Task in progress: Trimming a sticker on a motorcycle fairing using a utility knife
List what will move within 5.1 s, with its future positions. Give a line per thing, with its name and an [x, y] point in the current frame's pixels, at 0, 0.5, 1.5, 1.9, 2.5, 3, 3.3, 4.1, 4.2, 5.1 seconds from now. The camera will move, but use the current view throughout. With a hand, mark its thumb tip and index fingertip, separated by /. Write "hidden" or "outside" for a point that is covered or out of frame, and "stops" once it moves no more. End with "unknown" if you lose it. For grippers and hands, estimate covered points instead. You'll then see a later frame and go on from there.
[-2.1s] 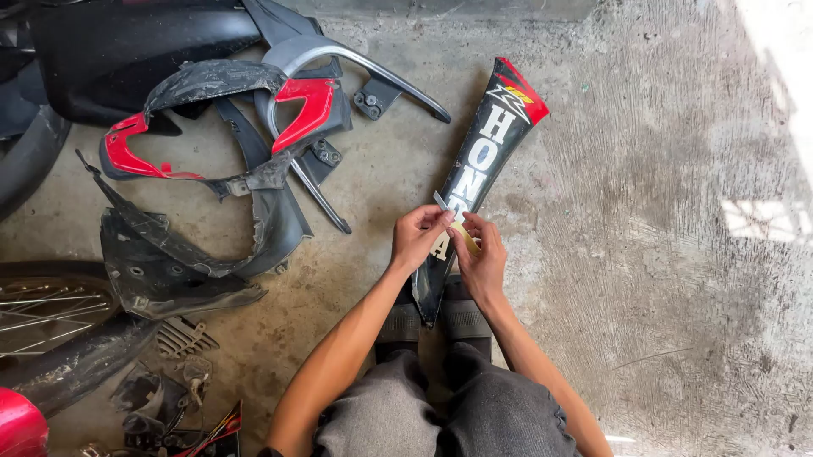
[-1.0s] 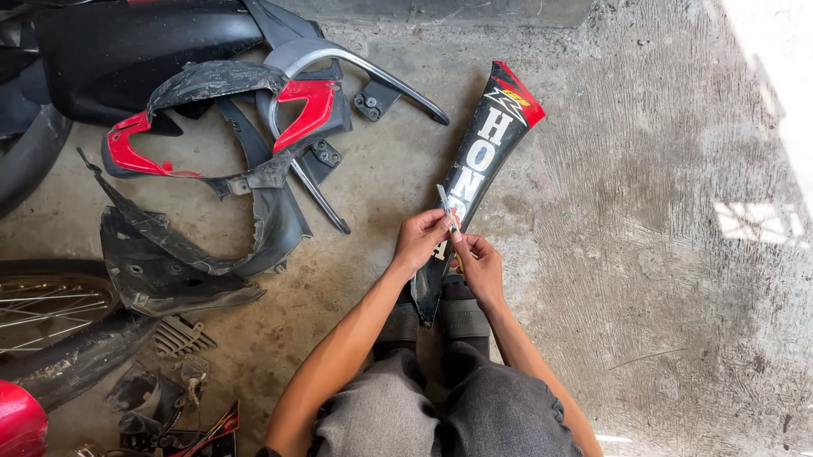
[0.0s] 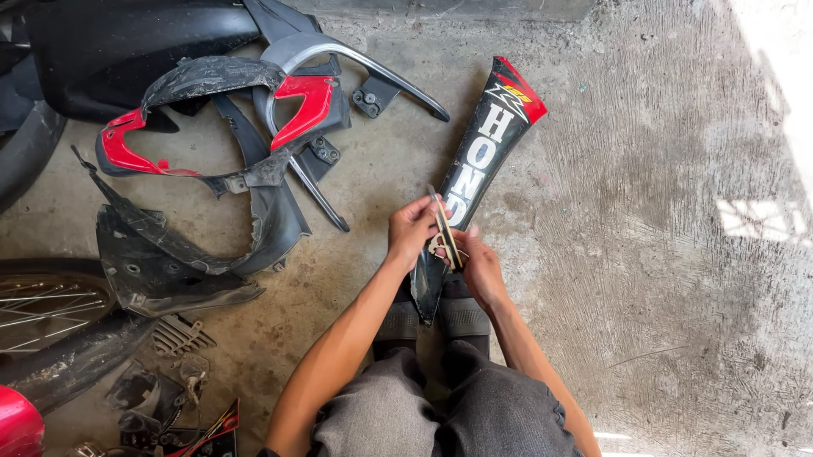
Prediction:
yellow utility knife: [446, 232] [441, 219] [441, 216] [435, 212] [428, 211] [427, 210] [428, 210] [381, 177] [404, 177] [437, 255]
small black knife end cap: [457, 265] hidden hidden [439, 255] hidden hidden hidden [459, 274] [462, 269] [492, 224]
left hand: [435, 202]/[436, 193] [445, 203]/[452, 203] [429, 188]/[443, 193] [435, 186]/[450, 194] [431, 203]/[441, 216] [431, 208]/[443, 219] [429, 208]/[443, 220] [377, 148]/[388, 155] [399, 144]/[414, 158] [447, 229]/[457, 232]
right hand: [473, 226]/[447, 231] [455, 239]/[440, 250] [445, 242]/[445, 235] [423, 263]/[438, 229] [427, 260]/[440, 248] [430, 261]/[442, 253] [428, 260]/[442, 257] [443, 269]/[452, 275] [444, 252]/[454, 260] [504, 220]/[491, 211]

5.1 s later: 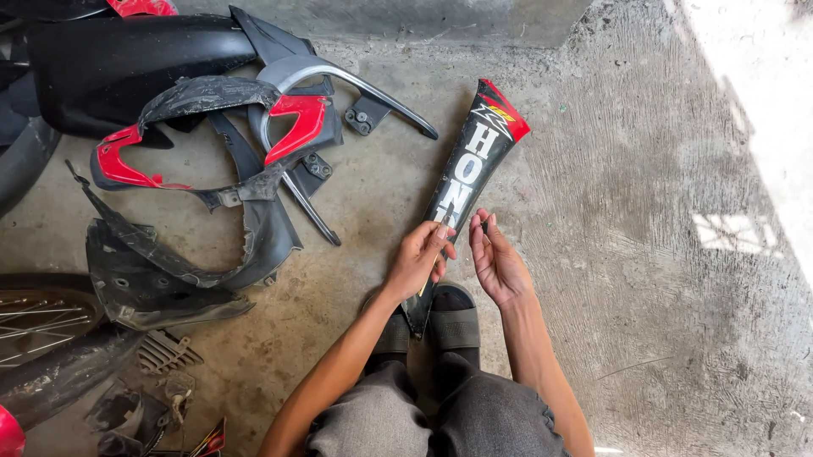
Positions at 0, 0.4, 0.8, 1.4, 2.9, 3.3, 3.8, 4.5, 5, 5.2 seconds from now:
yellow utility knife: [432, 254] [433, 261] [448, 249] [445, 253] [444, 265] [454, 256] [456, 260] [454, 261] [449, 256] [446, 252]
left hand: [441, 228]/[451, 232] [451, 234]/[460, 238] [459, 243]/[467, 247] [455, 245]/[464, 245] [452, 247]/[467, 248] [456, 258]/[466, 260] [458, 265]/[474, 255] [459, 267]/[474, 255] [454, 248]/[453, 275] [450, 244]/[447, 271]
right hand: [495, 221]/[482, 213] [495, 215]/[483, 211] [495, 213]/[484, 211] [497, 210]/[499, 207] [489, 215]/[489, 209] [499, 211]/[501, 205] [497, 212]/[499, 207] [493, 214]/[491, 212] [482, 220]/[472, 226] [487, 218]/[476, 226]

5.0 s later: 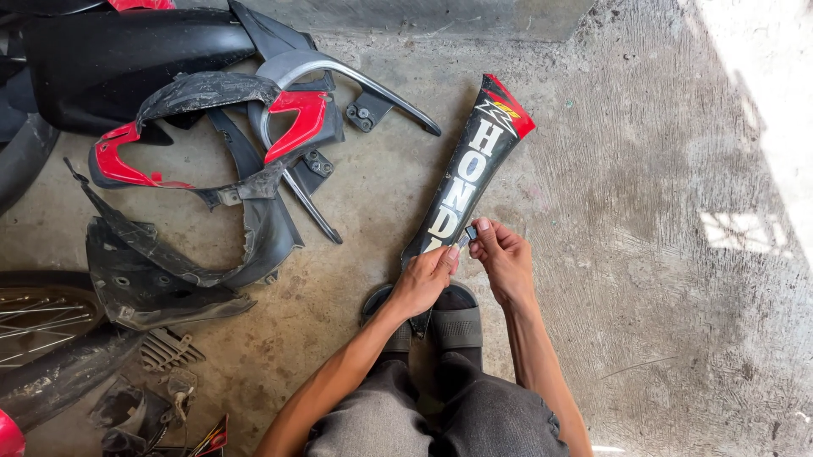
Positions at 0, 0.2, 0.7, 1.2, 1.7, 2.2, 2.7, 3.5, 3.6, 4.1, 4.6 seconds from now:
yellow utility knife: [448, 256] [446, 253] [447, 252] [446, 254] [441, 249] [449, 243] [449, 243] [446, 244] [440, 240] [442, 240] [404, 229]
small black knife end cap: [473, 232] [478, 230] [517, 224] [537, 226] [513, 249] [498, 235] [479, 240] [473, 241] [475, 240] [470, 240] [497, 234]
left hand: [454, 249]/[453, 276] [450, 244]/[447, 271] [448, 243]/[455, 267] [454, 255]/[460, 252] [449, 248]/[455, 248] [468, 246]/[466, 247] [469, 245]/[470, 244] [459, 247]/[461, 249] [452, 244]/[457, 248] [460, 245]/[462, 248] [418, 228]/[419, 224]
right hand: [483, 220]/[472, 226] [488, 218]/[477, 225] [533, 219]/[519, 220] [554, 225]/[548, 227] [515, 248]/[520, 253] [512, 235]/[506, 237] [489, 238]/[490, 235] [482, 241]/[488, 235] [483, 239]/[489, 234] [481, 240]/[487, 234] [511, 233]/[507, 230]

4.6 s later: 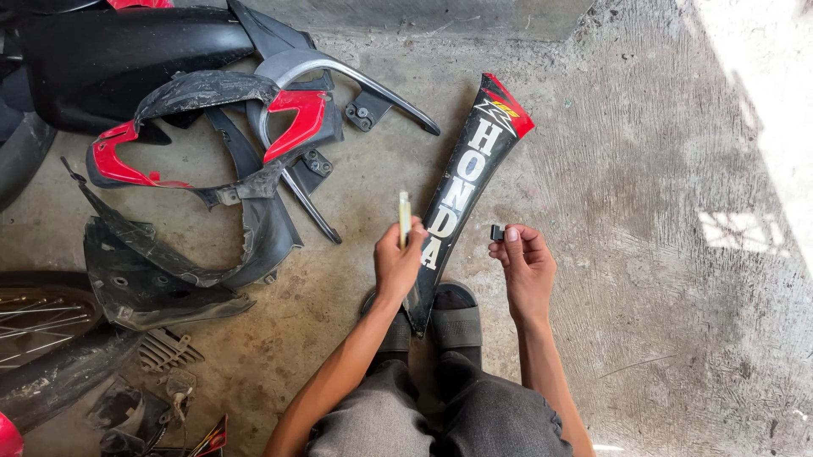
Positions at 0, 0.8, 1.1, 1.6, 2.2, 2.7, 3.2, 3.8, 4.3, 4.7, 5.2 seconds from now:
yellow utility knife: [405, 228] [448, 244] [452, 242] [457, 248] [460, 245] [459, 243] [458, 241] [456, 242] [455, 239] [458, 243] [458, 246]
small black knife end cap: [498, 234] [515, 234] [508, 235] [504, 205] [508, 217] [504, 220] [494, 223] [491, 223] [494, 223] [495, 224] [511, 215]
left hand: [419, 228]/[420, 224] [455, 251]/[466, 235] [454, 249]/[466, 245] [463, 255]/[473, 258] [462, 254]/[469, 263] [462, 250]/[464, 267] [463, 242]/[458, 269] [464, 243]/[461, 268] [462, 242]/[460, 264] [464, 246]/[464, 266] [459, 252]/[470, 262]
right hand: [513, 233]/[508, 230] [526, 233]/[511, 226] [523, 233]/[509, 228] [519, 213]/[515, 204] [510, 220]/[519, 204] [508, 221]/[513, 209] [501, 224]/[504, 212] [498, 224]/[501, 213] [500, 226]/[503, 214] [502, 227]/[507, 215] [528, 216]/[512, 207]

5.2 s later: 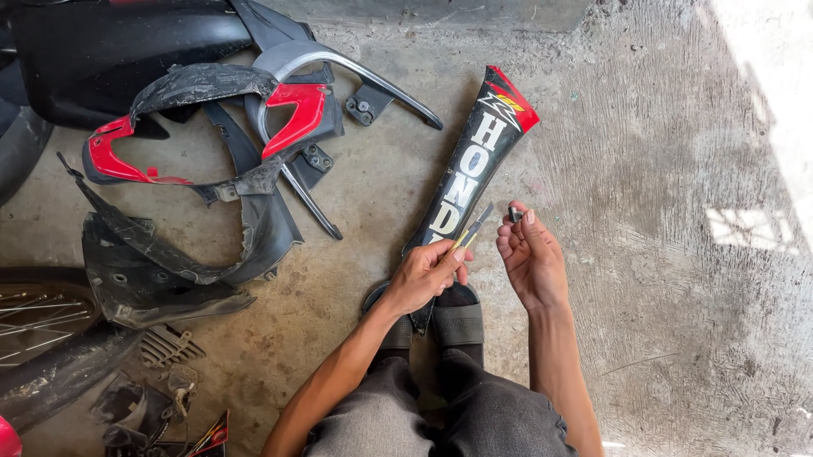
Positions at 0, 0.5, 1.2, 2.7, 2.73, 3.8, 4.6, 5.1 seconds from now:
yellow utility knife: [460, 245] [461, 258] [462, 259] [461, 265] [461, 265] [460, 266] [456, 261] [455, 262]
small black knife end cap: [514, 213] [504, 217] [499, 219] [499, 228] [499, 228] [495, 234] [495, 234] [486, 244]
left hand: [460, 252]/[472, 262] [462, 263]/[477, 263] [461, 266]/[477, 262] [459, 273]/[476, 273] [459, 274]/[475, 273] [458, 273]/[475, 275] [459, 258]/[462, 278] [452, 258]/[453, 285]
right hand: [532, 215]/[515, 204] [521, 216]/[513, 204] [512, 217]/[510, 201] [507, 229]/[507, 215] [507, 229]/[506, 215] [502, 234]/[499, 220] [497, 236]/[500, 216] [492, 240]/[486, 234]

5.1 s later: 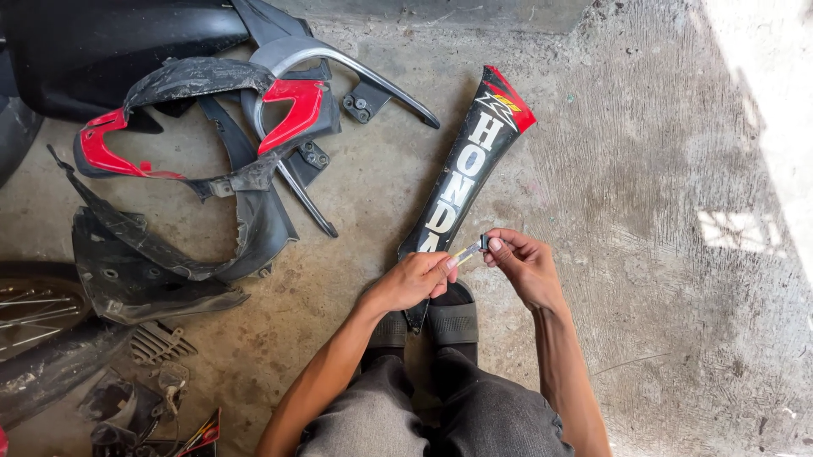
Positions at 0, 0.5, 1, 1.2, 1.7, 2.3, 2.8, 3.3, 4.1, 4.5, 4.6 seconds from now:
yellow utility knife: [455, 260] [447, 250] [435, 236] [441, 240] [443, 236] [383, 236] [431, 237] [446, 249] stops
small black knife end cap: [485, 242] [491, 232] [481, 238] [470, 242] [467, 239] [474, 236] [479, 226] [483, 217] [479, 223] stops
left hand: [452, 257]/[452, 283] [445, 248]/[450, 269] [454, 239]/[451, 239] [460, 243]/[458, 240] [455, 242]/[457, 244] [390, 230]/[399, 233] [433, 240]/[443, 253] [448, 255]/[452, 269] stops
right hand: [492, 238]/[486, 233] [500, 232]/[495, 225] [489, 240]/[485, 232] [477, 244]/[475, 233] [473, 241]/[473, 232] [479, 237]/[479, 229] [486, 229]/[488, 220] [490, 215]/[490, 201] [484, 222]/[485, 206] stops

